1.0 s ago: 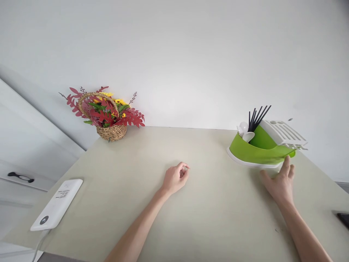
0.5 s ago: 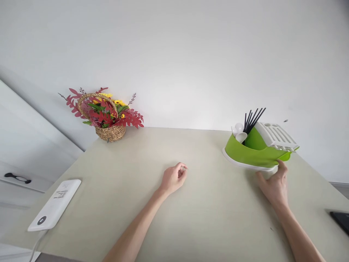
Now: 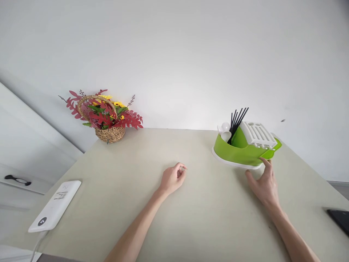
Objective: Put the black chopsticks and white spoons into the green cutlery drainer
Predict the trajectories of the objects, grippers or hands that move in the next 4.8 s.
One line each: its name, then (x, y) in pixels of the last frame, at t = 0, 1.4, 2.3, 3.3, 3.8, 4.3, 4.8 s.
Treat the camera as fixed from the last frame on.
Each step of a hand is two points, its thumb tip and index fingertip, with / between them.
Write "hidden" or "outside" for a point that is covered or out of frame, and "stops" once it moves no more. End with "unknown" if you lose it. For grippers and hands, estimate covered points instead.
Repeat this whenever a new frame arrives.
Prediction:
green cutlery drainer: (245, 148) (205, 155) (199, 157) stops
bunch of black chopsticks: (236, 124) (190, 137) (186, 139) (186, 140) (186, 140) (187, 141) (188, 145)
bunch of white spoons: (225, 132) (181, 142) (176, 144) (180, 145) stops
left hand: (184, 172)/(187, 172) (184, 175)/(186, 178) (168, 158)/(169, 167) (158, 110)/(156, 111) (200, 111)/(184, 109) (199, 121)/(198, 120) (192, 117)/(193, 119)
right hand: (245, 170)/(258, 157) (217, 181)/(216, 167) (219, 180)/(217, 169) (232, 173)/(236, 165) (232, 172)/(233, 165) (230, 172)/(230, 166) (230, 173)/(230, 167)

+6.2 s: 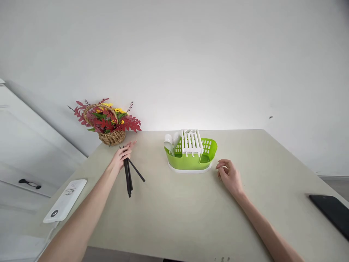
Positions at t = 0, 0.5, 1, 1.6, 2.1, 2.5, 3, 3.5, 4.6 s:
bunch of black chopsticks: (129, 173) (119, 180) (116, 182) (117, 187) (118, 191) (122, 197) stops
left hand: (128, 147)/(131, 139) (124, 152)/(129, 145) (126, 151)/(131, 146) (137, 153)/(138, 153) (137, 157)/(138, 155) (139, 159)/(138, 156) (140, 160)/(141, 157) (141, 160)/(142, 159) (144, 161)/(145, 157)

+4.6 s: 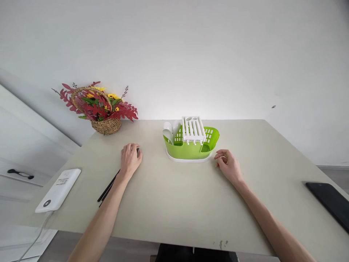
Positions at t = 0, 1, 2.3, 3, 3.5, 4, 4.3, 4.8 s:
bunch of white spoons: (170, 130) (170, 130) hidden hidden (178, 126) stops
left hand: (140, 151)/(140, 147) (186, 132)/(175, 107) (193, 125)/(184, 103) (177, 131)/(180, 123) (180, 130)/(178, 121) (180, 129)/(176, 122) (180, 129)/(176, 123) (180, 127)/(179, 124)

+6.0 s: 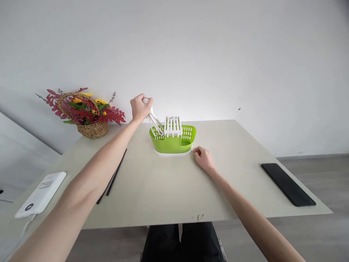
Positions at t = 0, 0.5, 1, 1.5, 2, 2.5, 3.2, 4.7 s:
bunch of white spoons: (154, 119) (140, 134) (126, 149) (129, 165) (131, 167) (132, 169) (135, 169) (139, 167)

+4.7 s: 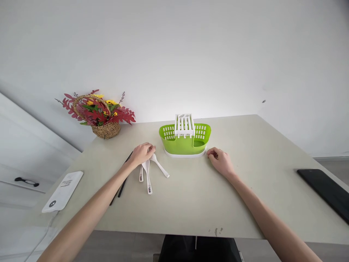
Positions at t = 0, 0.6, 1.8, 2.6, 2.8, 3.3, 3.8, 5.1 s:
green cutlery drainer: (185, 138) (185, 138) (150, 132) (142, 132) stops
left hand: (155, 147)/(152, 152) (177, 130)/(175, 120) (146, 122)/(147, 117) (149, 169)/(154, 162) (172, 197)/(178, 197) (173, 201)/(178, 202) (173, 202)/(178, 203) (171, 193)/(174, 197)
right hand: (212, 155)/(208, 155) (212, 156)/(208, 156) (212, 157)/(208, 156) (211, 168)/(207, 168) (207, 180)/(203, 179) (204, 192)/(199, 190) (203, 193)/(199, 191) (199, 195)/(194, 194)

